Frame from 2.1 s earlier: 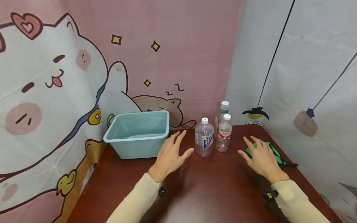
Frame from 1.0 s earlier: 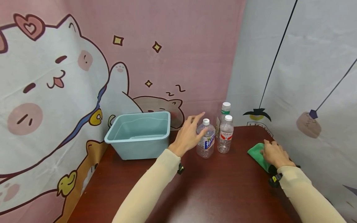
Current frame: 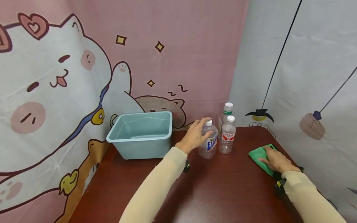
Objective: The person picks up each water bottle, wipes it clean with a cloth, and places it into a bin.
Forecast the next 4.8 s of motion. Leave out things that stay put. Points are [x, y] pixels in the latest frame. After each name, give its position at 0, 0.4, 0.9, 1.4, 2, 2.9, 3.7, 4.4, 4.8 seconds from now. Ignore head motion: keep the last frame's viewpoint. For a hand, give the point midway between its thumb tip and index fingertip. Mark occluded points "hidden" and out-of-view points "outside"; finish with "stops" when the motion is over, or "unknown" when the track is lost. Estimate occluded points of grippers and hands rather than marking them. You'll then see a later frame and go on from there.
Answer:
clear water bottle with blue label: [209, 141] [206, 144] [199, 149] [191, 154] [181, 158] [181, 163] [183, 165] stops
green cloth: [262, 158] [258, 160] [255, 163] [254, 163] [243, 164] [209, 160] [195, 161] [200, 166] [202, 176]
left hand: [216, 126] [213, 129] [205, 133] [197, 138] [187, 142] [185, 147] [187, 149] stops
right hand: [266, 153] [261, 156] [258, 158] [255, 158] [242, 159] [210, 152] [193, 152] [197, 158] [197, 170]

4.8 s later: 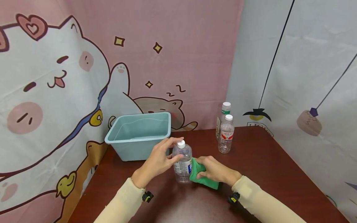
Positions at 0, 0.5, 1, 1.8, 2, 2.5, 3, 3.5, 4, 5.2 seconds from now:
green cloth: [201, 174] [202, 176] [201, 170] [193, 158] [193, 157] [198, 161] [200, 177] [200, 177] [199, 165] [194, 157]
right hand: [196, 170] [197, 171] [197, 162] [191, 150] [191, 152] [195, 158] [197, 177] [196, 172] [195, 159] [191, 152]

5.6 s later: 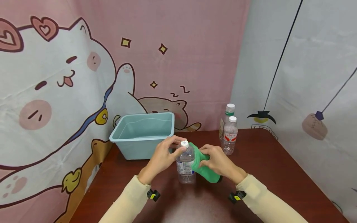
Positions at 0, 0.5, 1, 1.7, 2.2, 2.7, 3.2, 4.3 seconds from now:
green cloth: [204, 165] [204, 177] [205, 176] [205, 165] [202, 159] [198, 156] [200, 156] [202, 153]
right hand: [200, 161] [201, 177] [200, 173] [200, 159] [198, 151] [193, 148] [197, 148] [200, 144]

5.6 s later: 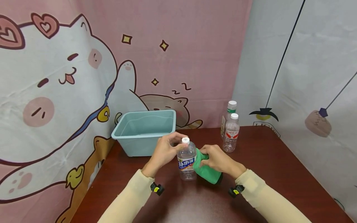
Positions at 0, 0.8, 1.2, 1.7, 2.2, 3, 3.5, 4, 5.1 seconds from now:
green cloth: [206, 168] [206, 176] [207, 172] [206, 159] [198, 157] [205, 173] [205, 176] [206, 172] [199, 155]
right hand: [201, 161] [200, 172] [201, 165] [201, 151] [195, 148] [200, 170] [202, 174] [201, 167] [194, 147]

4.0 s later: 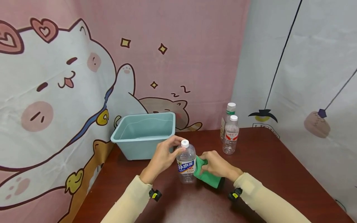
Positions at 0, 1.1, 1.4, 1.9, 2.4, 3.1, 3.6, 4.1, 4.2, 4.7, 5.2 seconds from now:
green cloth: [206, 174] [199, 157] [197, 157] [203, 163] [205, 178] [205, 178] [206, 173] [205, 164] [204, 162] [200, 158] [200, 158]
right hand: [201, 169] [194, 149] [193, 151] [198, 158] [201, 176] [201, 177] [201, 169] [200, 158] [199, 156] [194, 150] [196, 149]

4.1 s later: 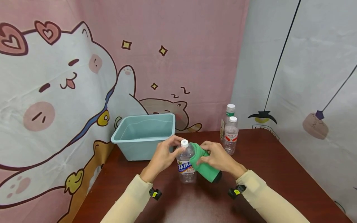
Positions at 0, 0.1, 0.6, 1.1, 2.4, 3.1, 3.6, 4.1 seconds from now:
green cloth: [204, 164] [203, 163] [199, 159] [199, 158] [206, 149] [196, 156] [197, 156] [203, 170]
right hand: [199, 159] [198, 156] [193, 150] [196, 149] [209, 143] [194, 148] [195, 152] [198, 167]

